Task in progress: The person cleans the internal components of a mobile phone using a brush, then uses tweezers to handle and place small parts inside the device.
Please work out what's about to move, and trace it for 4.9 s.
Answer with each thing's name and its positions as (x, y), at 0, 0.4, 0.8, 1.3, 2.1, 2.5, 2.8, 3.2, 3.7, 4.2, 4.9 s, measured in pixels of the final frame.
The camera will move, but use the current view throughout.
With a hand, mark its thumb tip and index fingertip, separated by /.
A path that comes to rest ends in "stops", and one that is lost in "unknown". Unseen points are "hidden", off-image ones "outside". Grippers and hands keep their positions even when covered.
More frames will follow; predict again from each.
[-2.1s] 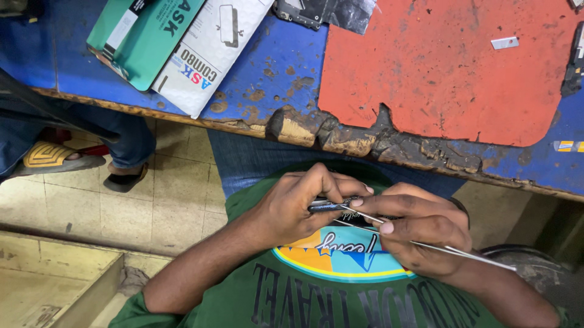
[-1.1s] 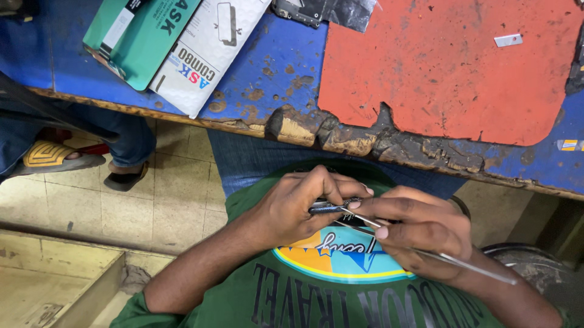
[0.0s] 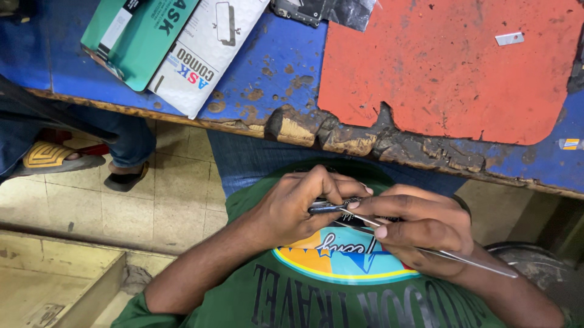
opened black smartphone: (328, 207) (326, 206) (343, 221) (358, 274) (320, 185) (334, 184) (340, 192) (333, 210) (337, 221) (335, 223) (331, 224)
long metal tweezers: (427, 249) (423, 240) (517, 208) (555, 197) (436, 248) (421, 252) (452, 209) (566, 227) (457, 250) (437, 263) (432, 245)
left hand: (349, 214)/(330, 196) (348, 210)/(326, 195) (356, 231)/(337, 214) (381, 295)/(384, 280) (310, 199)/(332, 139) (348, 236)/(305, 125) (340, 183)/(366, 139) (348, 217)/(371, 176) (342, 227)/(364, 203) (344, 229)/(363, 205) (343, 228)/(358, 209)
right hand: (371, 234)/(383, 225) (382, 229)/(395, 222) (488, 220)/(500, 198) (533, 210)/(547, 182) (388, 227)/(386, 225) (353, 217)/(399, 221) (377, 198)/(431, 183) (508, 218)/(516, 189) (406, 251)/(407, 235) (374, 250)/(381, 237) (374, 244)/(375, 231)

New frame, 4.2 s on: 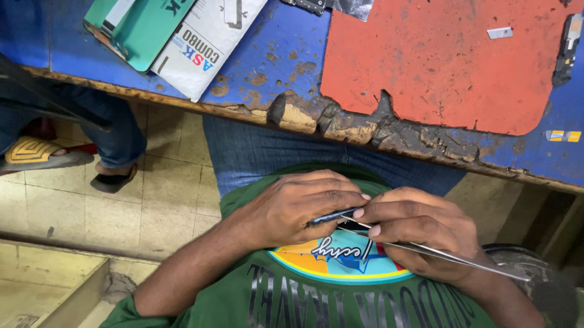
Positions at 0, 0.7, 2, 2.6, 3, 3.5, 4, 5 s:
long metal tweezers: (433, 252) (427, 236) (427, 256) (424, 257) (429, 251) (426, 248) (426, 226) (423, 254)
right hand: (370, 243)/(378, 228) (371, 237)/(373, 223) (366, 242)/(373, 228) (361, 239)/(374, 229) (367, 236)/(382, 228) (364, 241)/(372, 226) (371, 235)/(380, 223) (361, 234)/(374, 226)

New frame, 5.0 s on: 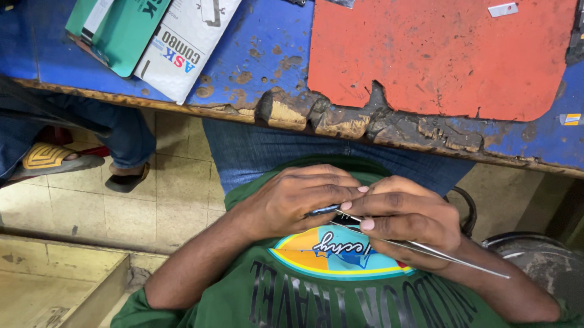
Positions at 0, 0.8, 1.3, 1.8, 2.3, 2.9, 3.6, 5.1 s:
opened black smartphone: (326, 210) (326, 208) (326, 209) (342, 205) (325, 188) (344, 203) (345, 200) (347, 199)
long metal tweezers: (422, 249) (428, 245) (427, 250) (431, 235) (440, 215) (441, 208) (443, 198) (446, 211)
left hand: (341, 217)/(356, 194) (342, 217)/(358, 193) (343, 217)/(356, 196) (345, 211)/(363, 182) (344, 205)/(359, 173) (346, 215)/(372, 152) (351, 212)/(366, 143) (348, 208)/(359, 143)
right hand: (358, 230)/(369, 222) (368, 232)/(376, 220) (361, 238)/(366, 221) (374, 222)/(379, 210) (386, 215)/(391, 203) (395, 219)/(381, 202) (395, 212)/(384, 195) (377, 210)/(390, 196)

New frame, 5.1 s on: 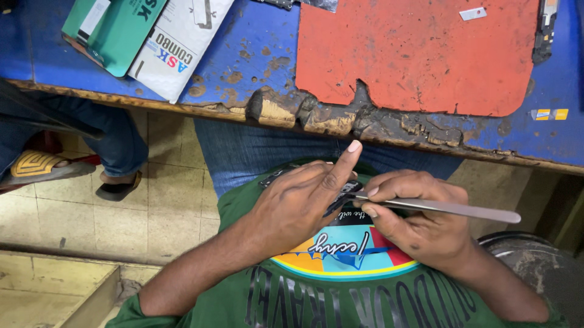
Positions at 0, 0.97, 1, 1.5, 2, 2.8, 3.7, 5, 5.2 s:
opened black smartphone: (339, 198) (340, 197) (340, 197) (341, 201) (339, 202) (343, 200) (337, 199) (310, 223) (278, 186)
long metal tweezers: (434, 207) (438, 213) (438, 217) (439, 208) (437, 206) (441, 232) (499, 205) (482, 184) (471, 176)
left hand: (341, 207)/(350, 142) (341, 207)/(354, 142) (340, 207)/(355, 142) (350, 207)/(355, 145) (349, 211)/(353, 150) (353, 209)/(359, 148) (343, 208)/(350, 137) (321, 235)/(352, 196) (301, 220)/(319, 161)
right hand: (369, 208)/(381, 193) (368, 208)/(386, 193) (366, 209)/(385, 194) (373, 212)/(384, 198) (385, 213)/(397, 198) (371, 219)/(384, 206) (429, 185)/(472, 173) (443, 171)/(469, 162) (431, 166)/(454, 163)

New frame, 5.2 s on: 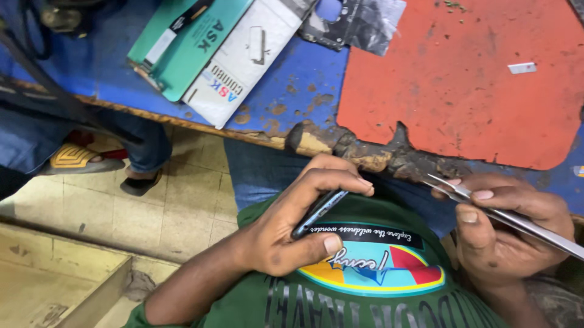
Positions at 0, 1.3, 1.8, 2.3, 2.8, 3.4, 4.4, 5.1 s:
opened black smartphone: (319, 211) (325, 212) (326, 211) (327, 211) (337, 213) (332, 212) stops
long metal tweezers: (511, 219) (430, 250) (416, 254) (409, 256) (401, 271) (400, 265) (404, 247) (403, 256)
left hand: (340, 248)/(361, 191) (329, 223)/(319, 212) (325, 220)/(321, 210) (328, 219)/(325, 209) (336, 222)/(335, 210) (330, 219)/(332, 207) (328, 215)/(325, 207) (331, 218)/(332, 209)
right hand: (469, 203)/(492, 201) (379, 241)/(383, 237) (359, 237)/(369, 231) (356, 234)/(366, 228) (362, 252)/(365, 236) (353, 242)/(362, 231) (355, 234)/(367, 225) (353, 235)/(364, 227)

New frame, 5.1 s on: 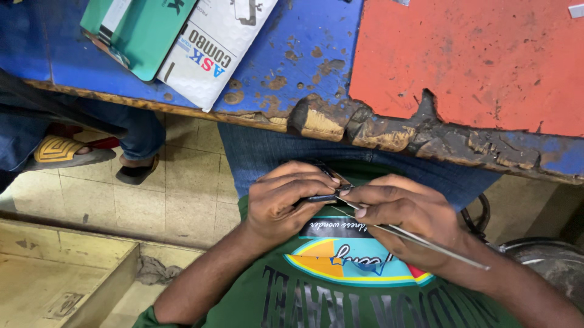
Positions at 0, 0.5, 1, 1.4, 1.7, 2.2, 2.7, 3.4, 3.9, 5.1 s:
long metal tweezers: (411, 237) (404, 254) (414, 242) (402, 256) (411, 247) (410, 250) (408, 235) (410, 211) (411, 235) (400, 243)
right hand: (354, 216)/(366, 207) (358, 237)/(363, 222) (359, 220)/(373, 212) (357, 230)/(360, 219) (362, 226)/(368, 217) (361, 226)/(370, 215) (353, 218)/(366, 211) (361, 213)/(373, 206) (358, 225)/(368, 216) (349, 223)/(364, 218)

